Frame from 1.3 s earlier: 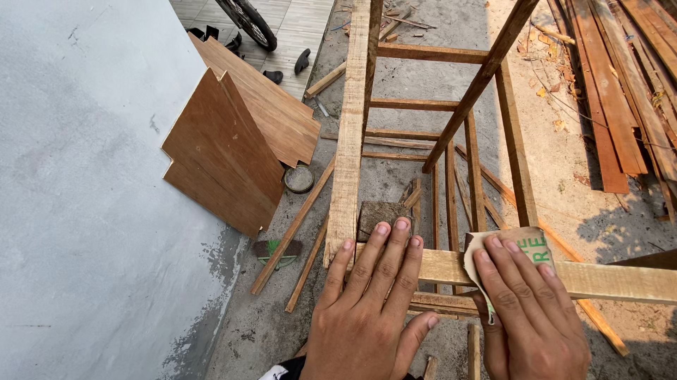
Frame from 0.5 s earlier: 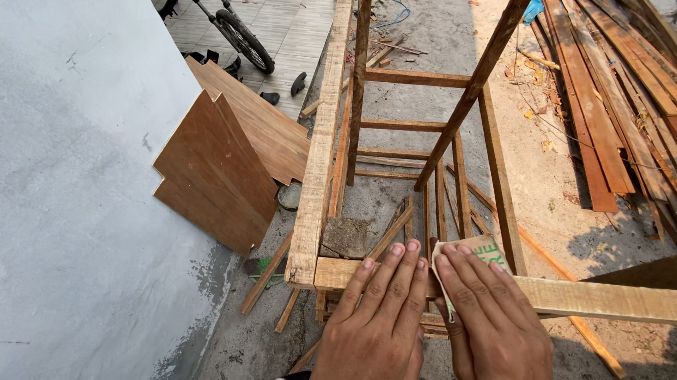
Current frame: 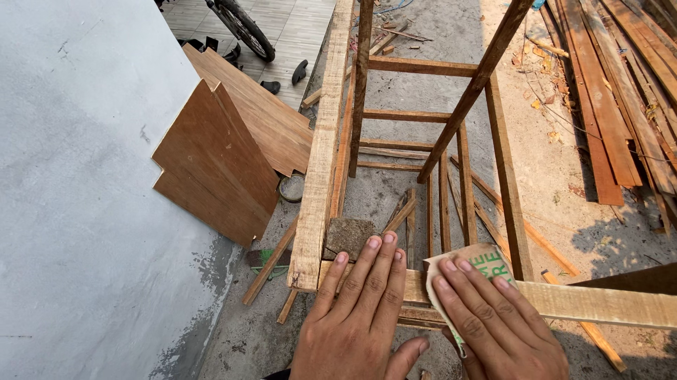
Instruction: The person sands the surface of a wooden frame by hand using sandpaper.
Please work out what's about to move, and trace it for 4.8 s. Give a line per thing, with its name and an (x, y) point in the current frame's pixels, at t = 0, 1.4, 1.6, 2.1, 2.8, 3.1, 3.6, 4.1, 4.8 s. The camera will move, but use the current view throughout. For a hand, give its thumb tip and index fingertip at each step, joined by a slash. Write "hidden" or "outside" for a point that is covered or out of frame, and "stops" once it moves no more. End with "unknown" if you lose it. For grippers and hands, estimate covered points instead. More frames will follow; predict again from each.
folded sandpaper with green lettering: (471, 277) (482, 255) (487, 250) (482, 249) (482, 234) (488, 231) (445, 215) (382, 213) (405, 210)
left hand: (429, 344)/(396, 259) (429, 340)/(405, 251) (438, 344)/(419, 252) (435, 341)/(423, 246) (413, 292)/(383, 213) (420, 296)/(398, 221) (388, 286)/(372, 215) (342, 276)/(330, 203) (341, 264)/(330, 204)
right hand: (456, 322)/(441, 278) (463, 303)/(456, 253) (465, 288)/(462, 249) (467, 289)/(461, 247) (478, 281)/(458, 237) (472, 276)/(459, 237) (407, 249)/(414, 212) (358, 246)/(354, 211) (378, 235)/(381, 208)

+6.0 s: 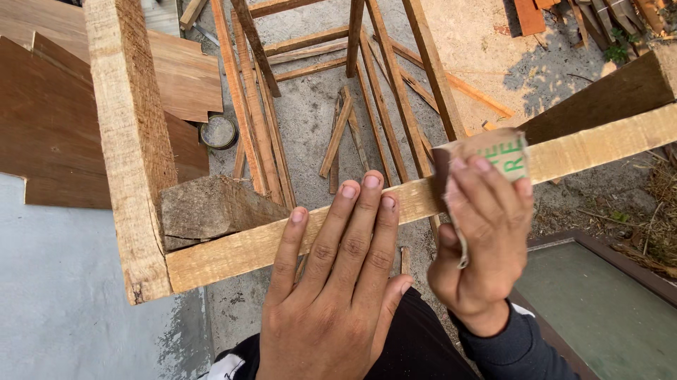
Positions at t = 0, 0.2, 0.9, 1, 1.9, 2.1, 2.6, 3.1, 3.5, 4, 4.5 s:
folded sandpaper with green lettering: (481, 167) (481, 167) (464, 154) (526, 128) (559, 121) (569, 133) (451, 217) (268, 227) (238, 246) (227, 288) (242, 290)
left hand: (416, 283)/(388, 203) (408, 271)/(390, 200) (433, 247)/(405, 176) (435, 246)/(407, 174) (439, 242)/(408, 179) (450, 264)/(422, 188) (340, 324)/(292, 244) (245, 345)/(188, 273) (187, 345)/(130, 281) (145, 335)/(128, 278) (124, 379)/(113, 273)
right hand: (446, 218)/(447, 189) (473, 204)/(464, 178) (452, 191)/(443, 167) (517, 163)/(505, 138) (520, 176)/(519, 146) (560, 178)/(550, 147) (366, 241)/(371, 212) (277, 248)/(283, 224) (233, 279)/(232, 252) (205, 347)/(194, 317) (220, 334)/(193, 319)

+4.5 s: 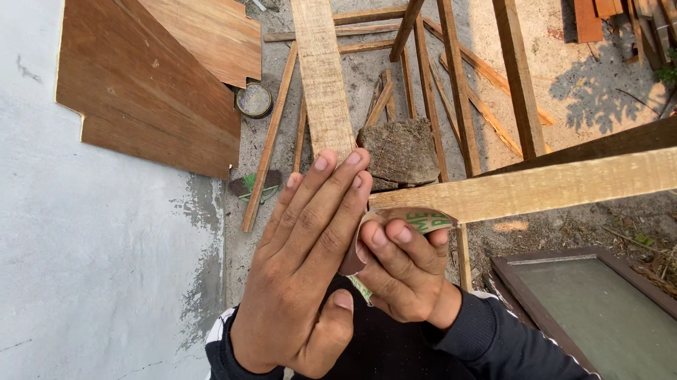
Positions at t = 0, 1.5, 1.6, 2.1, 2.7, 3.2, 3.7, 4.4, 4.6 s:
folded sandpaper with green lettering: (400, 228) (480, 203) (496, 192) (531, 156) (613, 133) (561, 126) (554, 133) (602, 114) outside
left hand: (340, 292)/(353, 174) (340, 221)/(333, 170) (341, 213)/(338, 170) (433, 229)/(418, 186) (535, 204)/(526, 130) (528, 174)/(514, 122) (538, 181)/(521, 125) (556, 199)/(559, 133) (554, 217)/(543, 140)
right hand: (366, 272)/(350, 252) (433, 204)/(450, 197) (441, 207)/(459, 203) (460, 194)/(486, 180) (566, 173)/(581, 148) (600, 148)/(584, 133) (610, 158)/(580, 135) (612, 177)/(602, 132) (636, 148)/(640, 107)

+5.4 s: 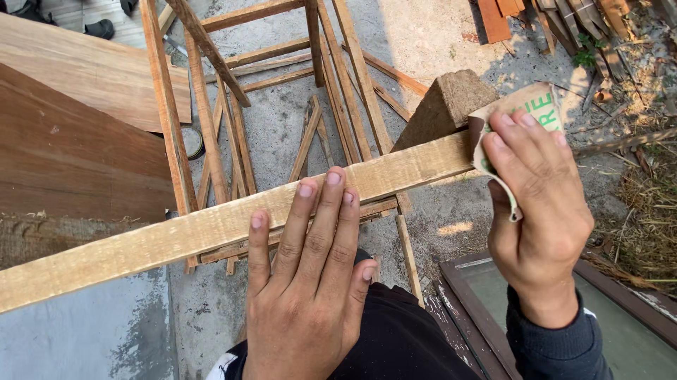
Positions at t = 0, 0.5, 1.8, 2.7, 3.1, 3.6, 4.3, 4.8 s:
folded sandpaper with green lettering: (516, 127) (419, 177) (303, 162) (271, 156) (269, 157) (322, 138) (400, 132) (402, 93)
left hand: (375, 263)/(352, 198) (370, 272)/(321, 196) (175, 262)/(163, 203) (223, 298)/(203, 206) (239, 262)/(235, 207) (251, 262)/(237, 199) (284, 255)/(274, 195) (296, 241)/(267, 162)
right hand: (487, 169)/(479, 139) (418, 216)/(394, 184) (294, 202)/(285, 184) (258, 193)/(256, 175) (255, 196)/(269, 165) (300, 183)/(331, 137) (381, 173)/(391, 134) (382, 128)/(381, 97)

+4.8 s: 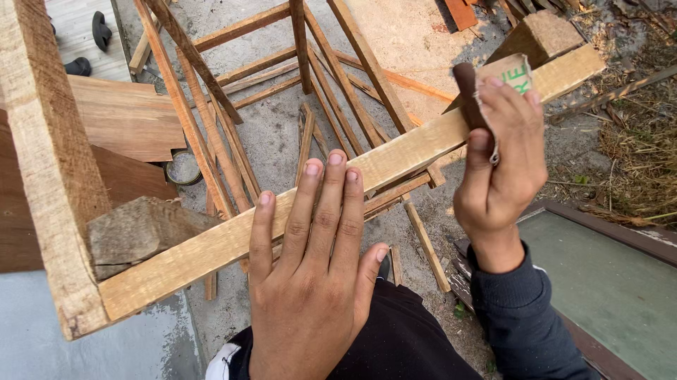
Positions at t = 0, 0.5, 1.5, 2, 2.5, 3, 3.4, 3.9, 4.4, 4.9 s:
folded sandpaper with green lettering: (493, 93) (410, 157) (533, 105) (522, 120) (462, 172) (491, 150) (483, 149) (474, 153) (459, 167) (480, 174)
left hand: (393, 254)/(357, 178) (400, 241)/(358, 162) (412, 231)/(370, 177) (414, 229)/(373, 182) (415, 221)/(383, 177) (371, 237)/(379, 175) (392, 238)/(389, 173) (429, 230)/(417, 164) (391, 230)/(382, 178) (397, 234)/(402, 185)
right hand: (473, 129)/(466, 99) (424, 198)/(389, 169) (513, 147)/(494, 124) (469, 181)/(489, 152) (423, 210)/(451, 172) (453, 186)/(478, 156) (452, 176)/(459, 157) (465, 167)/(476, 136) (437, 184)/(454, 146) (474, 186)/(489, 156)

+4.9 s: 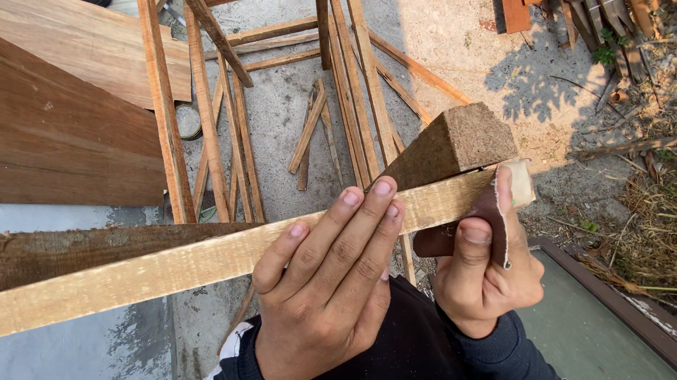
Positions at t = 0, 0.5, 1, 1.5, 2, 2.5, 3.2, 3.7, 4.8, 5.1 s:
folded sandpaper with green lettering: (489, 206) (527, 198) (515, 202) (498, 200) (462, 201) (556, 183) (541, 192) (550, 194) (536, 177) (486, 195)
left hand: (379, 260)/(394, 207) (392, 263)/(414, 202) (393, 261)/(412, 204) (389, 259)/(411, 203) (393, 264)/(416, 203) (410, 265)/(427, 204) (412, 272)/(426, 209) (413, 266)/(434, 210) (419, 279)/(407, 200) (425, 277)/(414, 204)
right hand: (479, 219)/(504, 186) (510, 207)/(531, 161) (501, 206)/(525, 168) (492, 209)/(528, 164) (453, 216)/(479, 181) (541, 198)/(562, 151) (540, 199)/(554, 161) (531, 208)/(560, 166) (521, 195)/(517, 159) (479, 223)/(473, 183)

